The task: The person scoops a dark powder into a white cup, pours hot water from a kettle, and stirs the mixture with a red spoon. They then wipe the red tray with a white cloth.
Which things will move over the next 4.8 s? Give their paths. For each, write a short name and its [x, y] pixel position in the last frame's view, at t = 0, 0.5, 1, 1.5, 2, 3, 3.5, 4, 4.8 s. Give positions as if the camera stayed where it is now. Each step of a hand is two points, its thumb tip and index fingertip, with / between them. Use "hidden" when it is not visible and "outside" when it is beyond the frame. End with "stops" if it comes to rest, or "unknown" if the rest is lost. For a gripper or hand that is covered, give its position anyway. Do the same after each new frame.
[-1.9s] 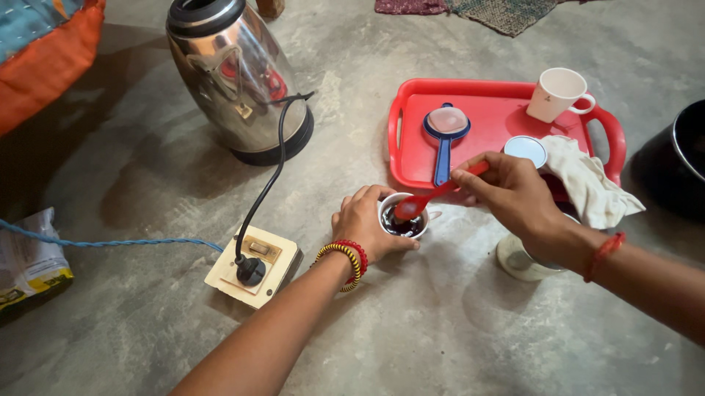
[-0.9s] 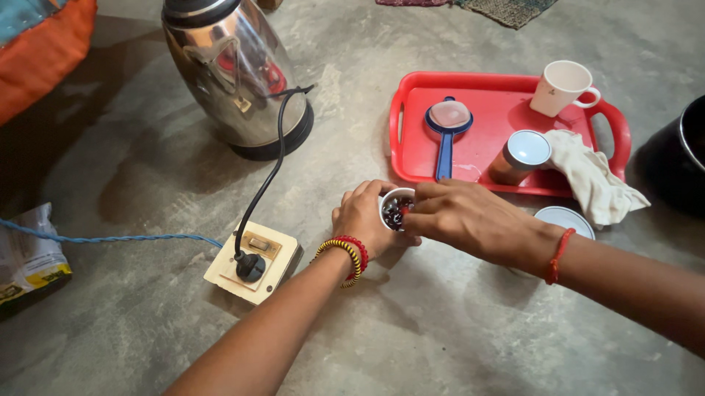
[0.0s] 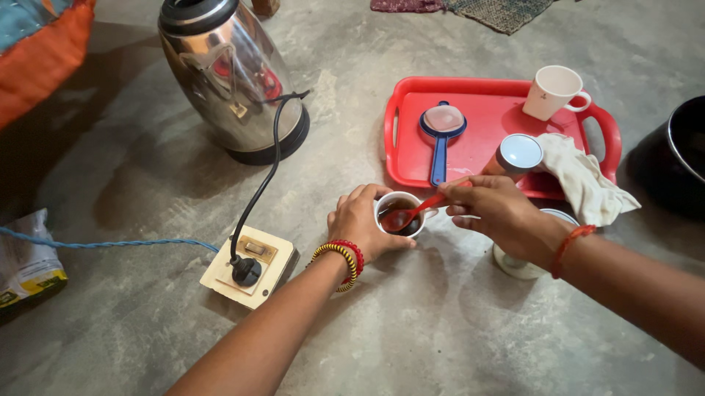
red plastic spoon: [426, 204] [442, 179] [409, 202] [418, 207] [428, 203] [401, 209] [403, 210] [430, 202] [424, 187]
right hand: [445, 189]/[443, 197] [460, 162]/[456, 168] [423, 219]/[413, 205] [418, 212]/[415, 207] [439, 189]/[437, 204] [414, 231]/[406, 218] [410, 220]/[410, 213] [433, 193]/[432, 205] [426, 194]/[431, 184]

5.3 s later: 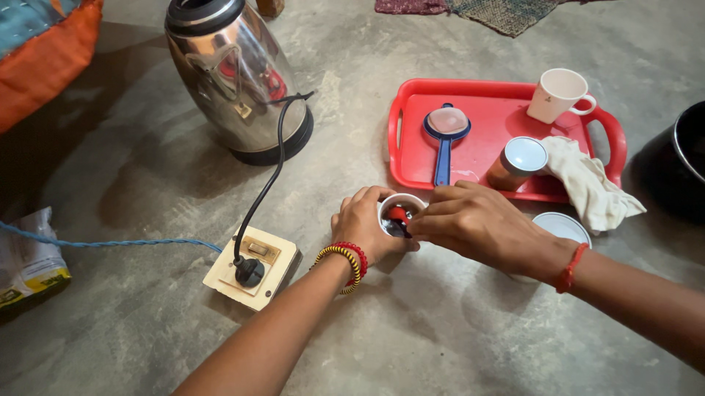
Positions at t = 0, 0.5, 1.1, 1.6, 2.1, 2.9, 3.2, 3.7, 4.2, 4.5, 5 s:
red plastic spoon: [405, 220] [425, 203] [430, 203] [438, 175] [423, 204] [430, 213] [434, 208] [440, 194] [439, 179] [420, 200] [403, 224]
right hand: [428, 245]/[413, 232] [425, 205]/[431, 206] [457, 186]/[451, 196] [449, 164]/[445, 171] [424, 217]/[423, 205] [427, 219]/[421, 217] [438, 199]/[437, 210] [463, 179]/[457, 193] [455, 168]/[450, 181] [428, 211]/[423, 198] [422, 244]/[416, 240]

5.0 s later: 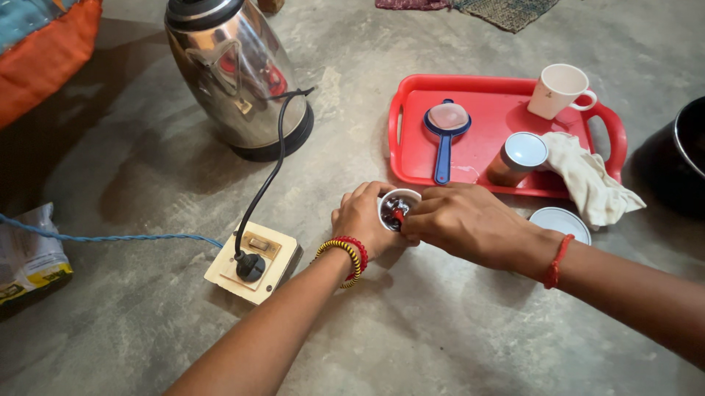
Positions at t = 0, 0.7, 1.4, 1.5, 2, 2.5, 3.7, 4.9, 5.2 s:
red plastic spoon: [403, 219] [428, 200] [440, 188] [441, 181] [431, 181] [400, 221] [427, 201] [419, 207] [422, 206]
right hand: [422, 239]/[417, 235] [426, 193]/[428, 202] [464, 172]/[459, 185] [459, 163]/[458, 178] [448, 186]/[439, 184] [432, 238]/[405, 238] [450, 181]/[440, 191] [430, 223]/[420, 211] [420, 216]/[415, 206]

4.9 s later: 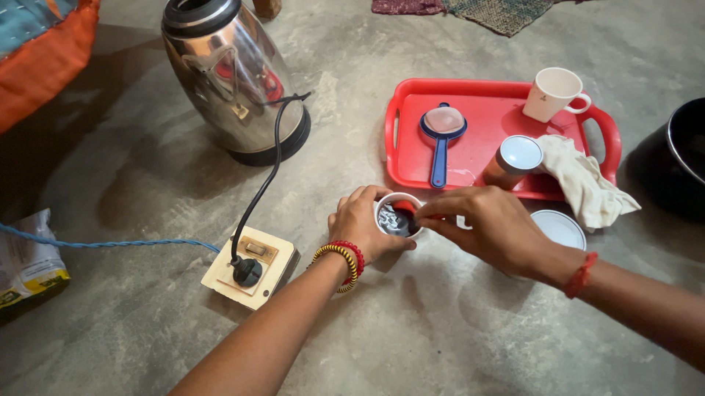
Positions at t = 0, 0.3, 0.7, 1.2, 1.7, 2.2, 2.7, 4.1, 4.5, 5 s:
red plastic spoon: [416, 211] [420, 211] [429, 206] [430, 202] [429, 184] [398, 223] [416, 210] [435, 174] [401, 214] [417, 205]
right hand: [428, 227]/[417, 215] [418, 220]/[413, 210] [424, 207]/[419, 211] [457, 184]/[446, 194] [437, 182]/[434, 182] [434, 245]/[406, 240] [416, 217]/[416, 214] [448, 172]/[448, 176] [420, 233]/[411, 223] [411, 206]/[417, 208]

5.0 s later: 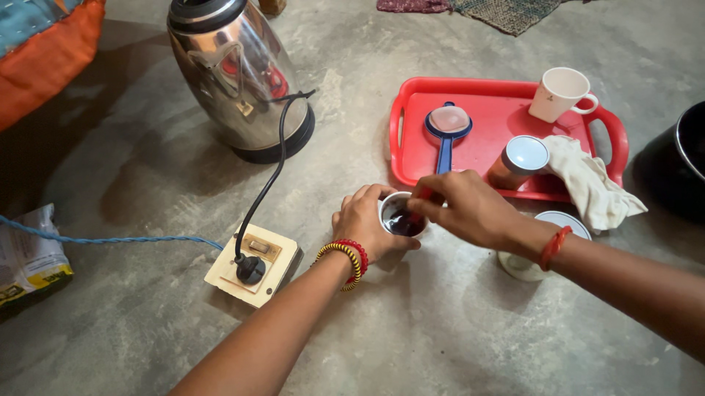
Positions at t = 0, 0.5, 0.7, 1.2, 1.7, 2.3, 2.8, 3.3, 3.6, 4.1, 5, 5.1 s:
red plastic spoon: [422, 204] [436, 200] [437, 193] [423, 226] [447, 212] [456, 238] [432, 244] [421, 242] [414, 253] [415, 260] stops
white cup of dark drink: [403, 216] [403, 216] [403, 216] [403, 216] [405, 215] [392, 215] [367, 209] [360, 206] [364, 195] stops
left hand: [418, 248]/[393, 198] [416, 249]/[392, 198] [416, 249]/[393, 198] [418, 246]/[392, 196] [414, 246]/[393, 196] [401, 243]/[380, 195] [383, 232]/[353, 190] [389, 226]/[340, 179] [393, 195]/[356, 163] [410, 176]/[392, 144] [424, 156]/[401, 140] [432, 146]/[402, 127]
right hand: [415, 204]/[421, 207] [446, 186]/[441, 199] [450, 178]/[442, 190] [449, 261]/[430, 245] [474, 250]/[451, 227] [478, 275]/[455, 251] [455, 279]/[433, 258] [437, 278]/[427, 259] [429, 300]/[434, 291] [440, 202]/[445, 191] [432, 177]/[446, 174] [431, 185]/[447, 181]

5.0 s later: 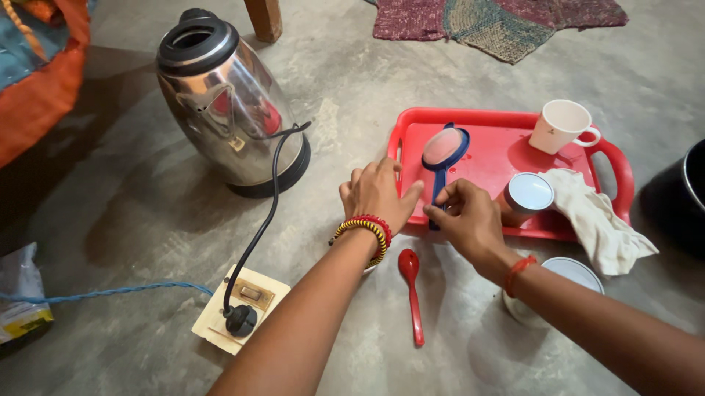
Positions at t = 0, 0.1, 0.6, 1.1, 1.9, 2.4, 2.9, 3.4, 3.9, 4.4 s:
blue tea strainer: [442, 165] [437, 171] [435, 225] [429, 307] stops
small jar of brown powder: [523, 199] [523, 199] [523, 199] [523, 199] [512, 202] [511, 194] [472, 245] [483, 303] stops
white cloth: [598, 222] [598, 222] [598, 222] [598, 222] [598, 222] [598, 222] [598, 222] [598, 222] [598, 222] [582, 222]
left hand: [420, 189]/[397, 172] [429, 180]/[397, 158] [428, 219]/[409, 185] [435, 261]/[422, 245] [409, 199]/[393, 158] [398, 200]/[385, 162] [396, 205]/[384, 165] [400, 204]/[388, 169] [414, 198]/[405, 163] [431, 202]/[419, 167]
right hand: [429, 209]/[443, 206] [428, 219]/[444, 215] [427, 295]/[455, 287] [465, 273]/[480, 271] [486, 201]/[509, 156] [500, 198]/[510, 157] [454, 251]/[466, 217] [471, 331]/[469, 274] [485, 173]/[508, 189] [543, 210]/[535, 183]

